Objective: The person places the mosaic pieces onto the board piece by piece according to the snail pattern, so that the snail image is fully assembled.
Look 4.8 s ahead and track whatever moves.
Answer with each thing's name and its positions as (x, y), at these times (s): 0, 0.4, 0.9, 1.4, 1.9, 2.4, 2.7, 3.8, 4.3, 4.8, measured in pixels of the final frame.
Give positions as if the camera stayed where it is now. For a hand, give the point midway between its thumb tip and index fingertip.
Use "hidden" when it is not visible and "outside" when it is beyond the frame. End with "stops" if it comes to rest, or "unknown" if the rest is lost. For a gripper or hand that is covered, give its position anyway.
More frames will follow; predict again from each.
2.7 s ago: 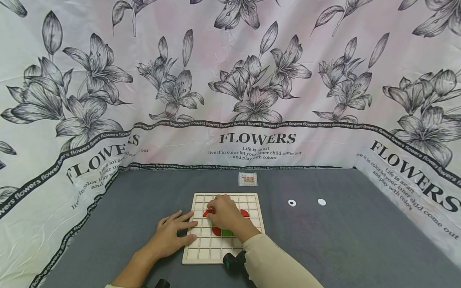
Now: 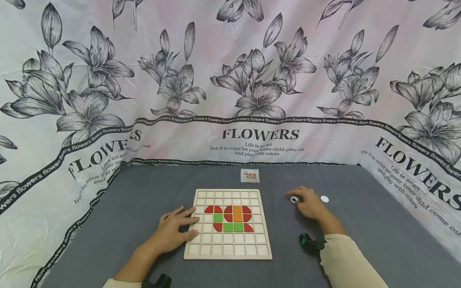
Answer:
white round eye piece with black pupil: (294, 199) (291, 201) (289, 199) (279, 186) (256, 184) (234, 187) (228, 190) (219, 198) (217, 202) (218, 202)
right hand: (294, 197) (290, 199) (290, 198) (281, 187) (258, 183) (236, 187) (230, 189) (220, 199) stops

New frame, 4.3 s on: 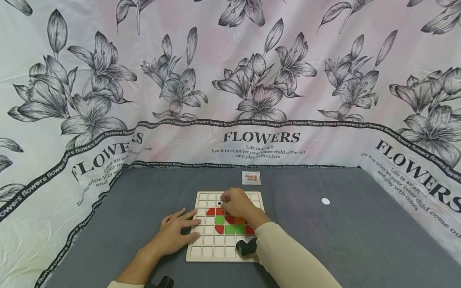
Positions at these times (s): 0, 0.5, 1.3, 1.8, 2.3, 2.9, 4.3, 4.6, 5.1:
right hand: (224, 202) (223, 204) (223, 202) (223, 204) (233, 185) (268, 172) (331, 185) (326, 194) (324, 200)

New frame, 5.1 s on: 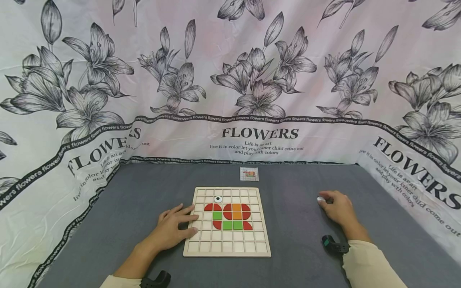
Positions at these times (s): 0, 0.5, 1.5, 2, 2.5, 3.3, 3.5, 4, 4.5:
white round eye piece with black pupil: (321, 199) (322, 197) (314, 201) (302, 186) (277, 179) (227, 179) (220, 183) (210, 193) (208, 199)
right hand: (322, 196) (326, 192) (315, 199) (303, 187) (279, 180) (230, 179) (223, 182) (213, 192) (211, 198)

